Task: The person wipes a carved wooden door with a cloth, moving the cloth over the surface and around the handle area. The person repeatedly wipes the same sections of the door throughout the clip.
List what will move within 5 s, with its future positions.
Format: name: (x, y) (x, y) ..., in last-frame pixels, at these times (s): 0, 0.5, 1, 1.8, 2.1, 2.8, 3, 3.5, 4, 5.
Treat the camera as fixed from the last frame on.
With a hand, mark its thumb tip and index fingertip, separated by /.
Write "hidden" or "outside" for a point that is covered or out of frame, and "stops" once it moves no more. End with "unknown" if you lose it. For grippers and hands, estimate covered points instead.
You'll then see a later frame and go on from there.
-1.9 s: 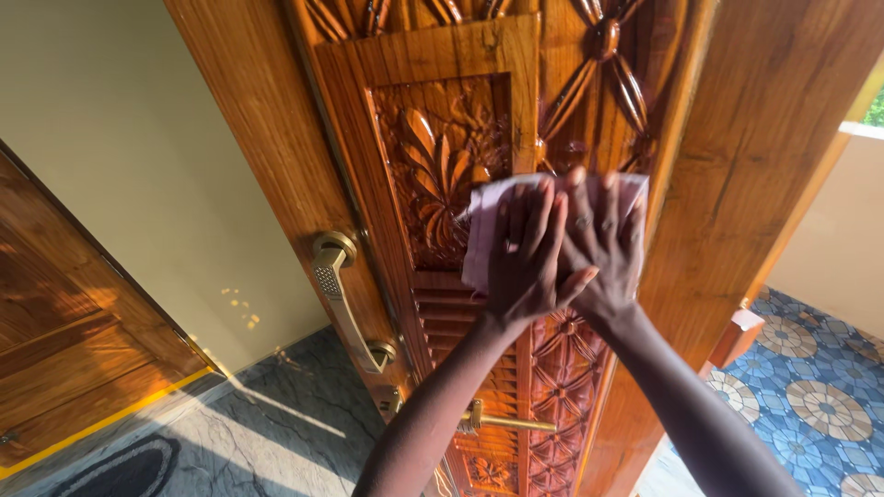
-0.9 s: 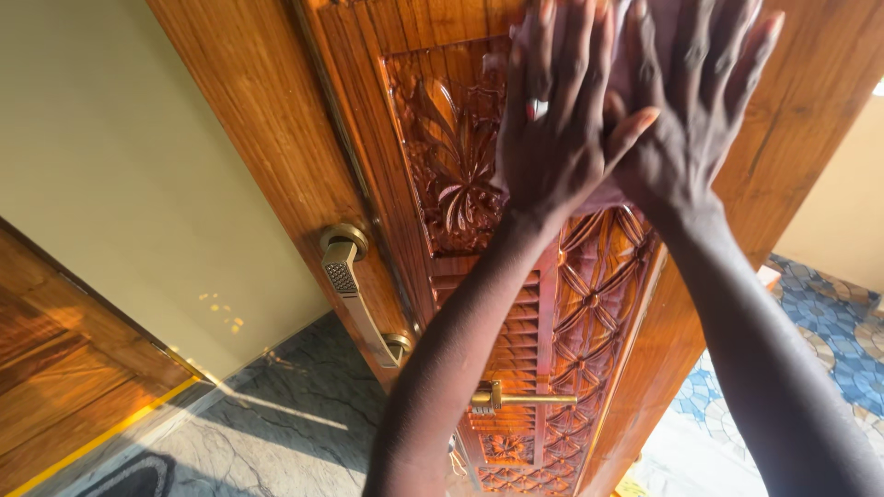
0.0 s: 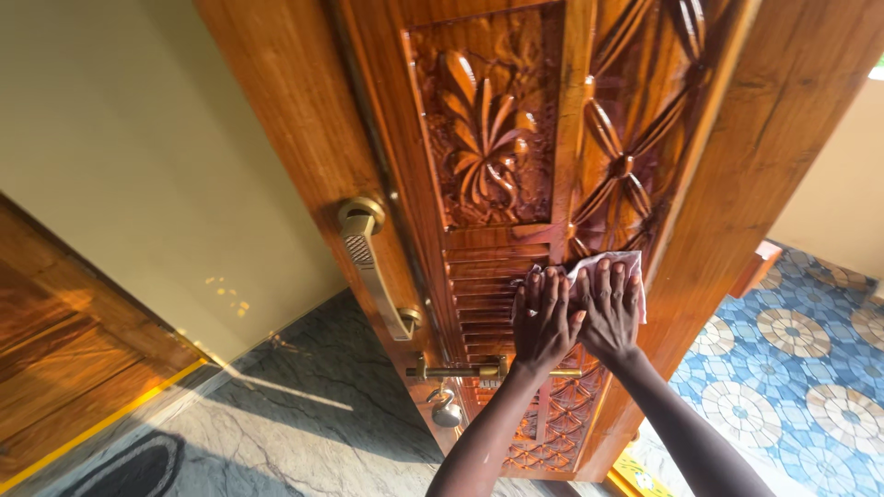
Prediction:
light pink cloth: (587, 290) (485, 273) (475, 341) (450, 343) (518, 351) (671, 340) (675, 344) (636, 355) (640, 344) (682, 104)
left hand: (583, 309)/(561, 270) (454, 289)/(426, 259) (476, 363)/(434, 348) (469, 343)/(426, 346) (550, 346)/(500, 352) (657, 357)/(611, 338) (648, 353)/(614, 341) (603, 359)/(590, 351) (669, 365)/(608, 332) (718, 100)/(664, 7)
right hand: (570, 301)/(585, 264) (455, 281)/(438, 252) (442, 357)/(435, 347) (441, 365)/(419, 353) (528, 375)/(505, 358) (677, 355)/(675, 331) (694, 353)/(698, 330) (647, 372)/(641, 355) (632, 364)/(615, 334) (663, 97)/(681, 24)

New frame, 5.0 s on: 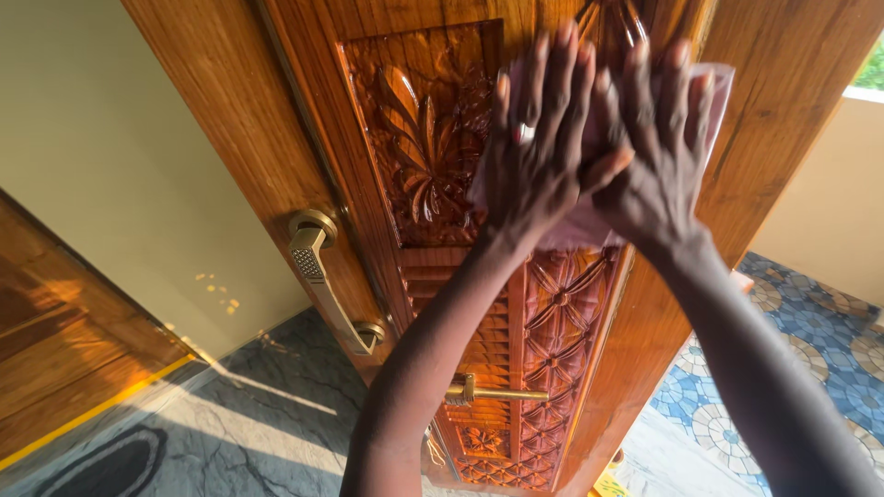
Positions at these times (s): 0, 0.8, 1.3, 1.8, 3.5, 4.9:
light pink cloth: (602, 152) (613, 98) (662, 88) (730, 102) (805, 99) (552, 376)
left hand: (631, 152)/(580, 54) (608, 63)/(598, 9) (667, 34)/outside (728, 53)/(736, 3) unknown
right hand: (587, 143)/(600, 71) (621, 73)/(652, 10) (677, 57)/(696, 5) (735, 61)/(786, 0) (872, 44)/outside (540, 401)/(522, 382)

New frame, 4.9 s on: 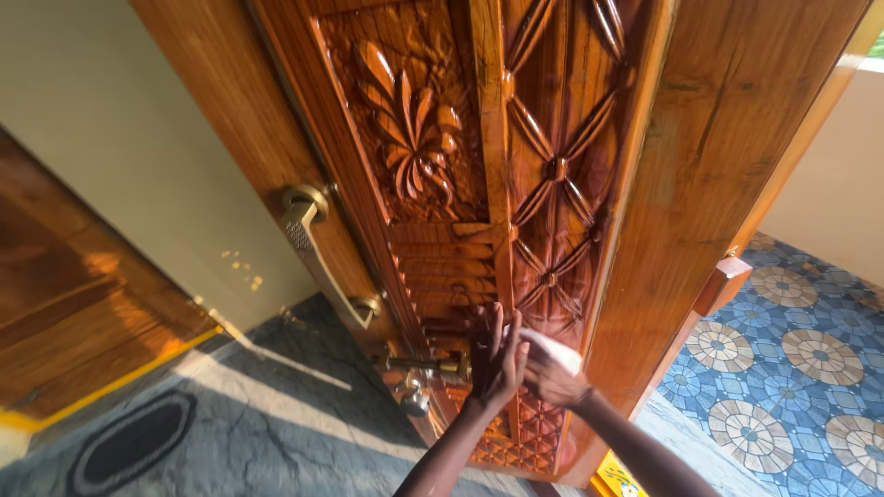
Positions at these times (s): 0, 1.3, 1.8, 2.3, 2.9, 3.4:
light pink cloth: (539, 351) (528, 251) (543, 237) (520, 10) (540, 290) (556, 245)
left hand: (526, 348)/(516, 315) (503, 302)/(493, 279) (514, 303)/(511, 283) (494, 285)/(499, 259) (494, 283)/(498, 256) (496, 290)/(498, 263)
right hand: (527, 375)/(510, 357) (507, 261)/(511, 227) (513, 243)/(515, 205) outside (538, 183)/(573, 142) (500, 211)/(540, 169)

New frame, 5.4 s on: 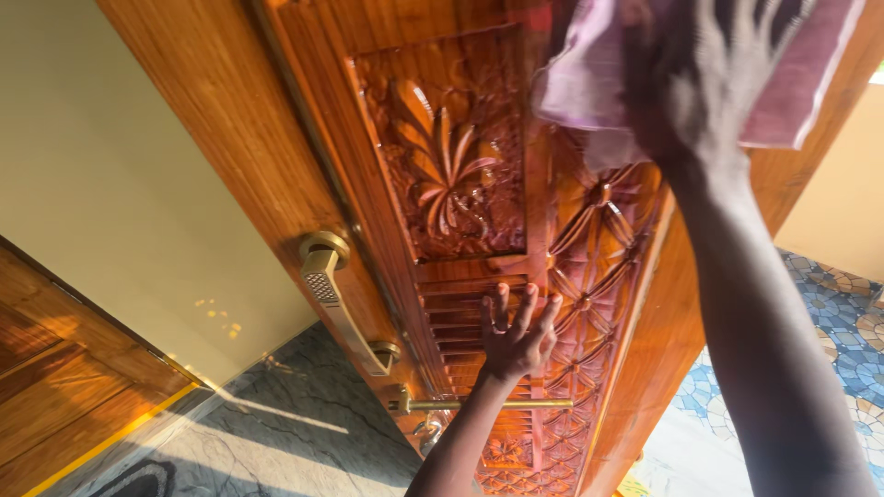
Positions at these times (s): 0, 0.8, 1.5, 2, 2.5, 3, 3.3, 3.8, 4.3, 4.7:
light pink cloth: hidden (742, 156) (772, 15) (766, 50) (672, 177) (618, 354) (658, 330) (780, 164) outside outside
left hand: (545, 316)/(555, 294) (777, 208)/(719, 137) (772, 37)/outside (773, 103)/outside (685, 233)/(609, 152) (635, 387)/(590, 336) (668, 347)/(628, 310) (784, 179)/(766, 118) outside outside

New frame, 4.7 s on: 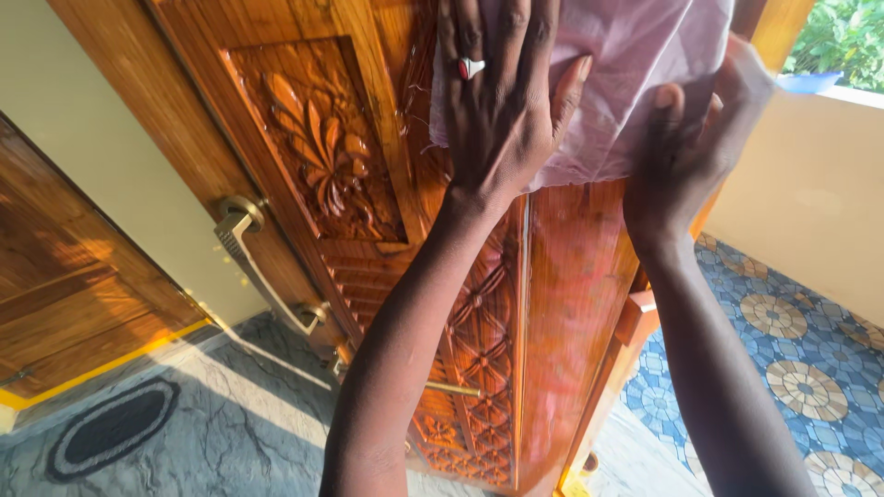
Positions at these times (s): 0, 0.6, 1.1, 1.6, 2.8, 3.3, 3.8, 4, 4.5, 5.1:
light pink cloth: (594, 83) (558, 166) (591, 361) (585, 381) (548, 298) (545, 260) (541, 149) (532, 75) (421, 75) (164, 72)
left hand: (583, 59)/outside (600, 161)/(566, 155) (602, 358)/(595, 321) (574, 350)/(583, 350) (494, 255)/(495, 252) (532, 281)/(521, 249) (517, 175)/(508, 125) (513, 108)/(501, 43) (413, 70)/(387, 9) (169, 87)/(115, 38)
right hand: (679, 93)/(725, 67) (608, 245)/(598, 232) (614, 335)/(603, 330) (596, 395)/(589, 369) (598, 283)/(605, 272) (546, 285)/(557, 257) (530, 173)/(548, 110) (522, 108)/(543, 23) (418, 94)/(411, 15) (142, 103)/(114, 39)

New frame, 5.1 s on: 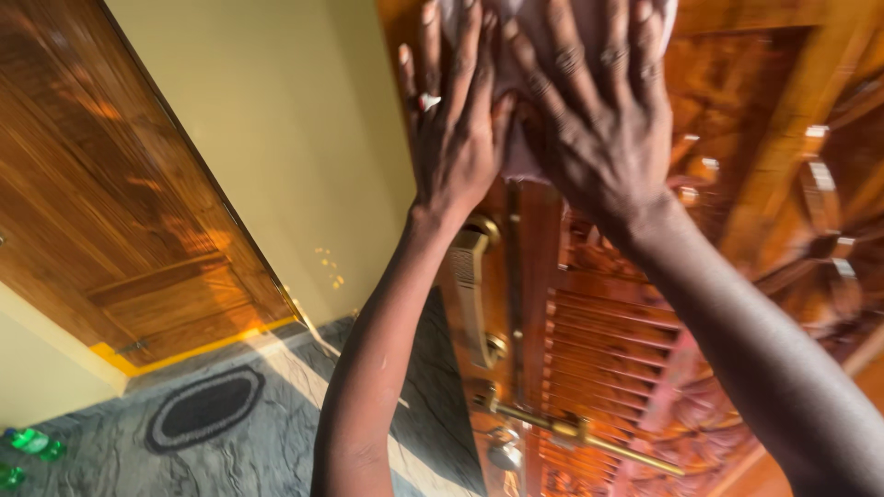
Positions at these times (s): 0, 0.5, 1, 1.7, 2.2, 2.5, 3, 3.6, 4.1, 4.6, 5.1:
light pink cloth: (539, 69) (456, 73) (495, 80) (458, 124) (468, 113) (479, 90) (624, 89) outside outside outside outside
left hand: (507, 88)/(489, 21) (435, 96)/(430, 40) (481, 90)/(463, 24) (439, 149)/(429, 88) (458, 143)/(434, 74) (483, 105)/(457, 30) (628, 81)/(614, 1) outside outside outside outside
right hand: (508, 108)/(512, 22) (445, 107)/(446, 37) (468, 111)/(492, 25) (426, 155)/(452, 91) (439, 155)/(468, 91) (455, 103)/(477, 29) (600, 108)/(667, 4) outside outside outside outside

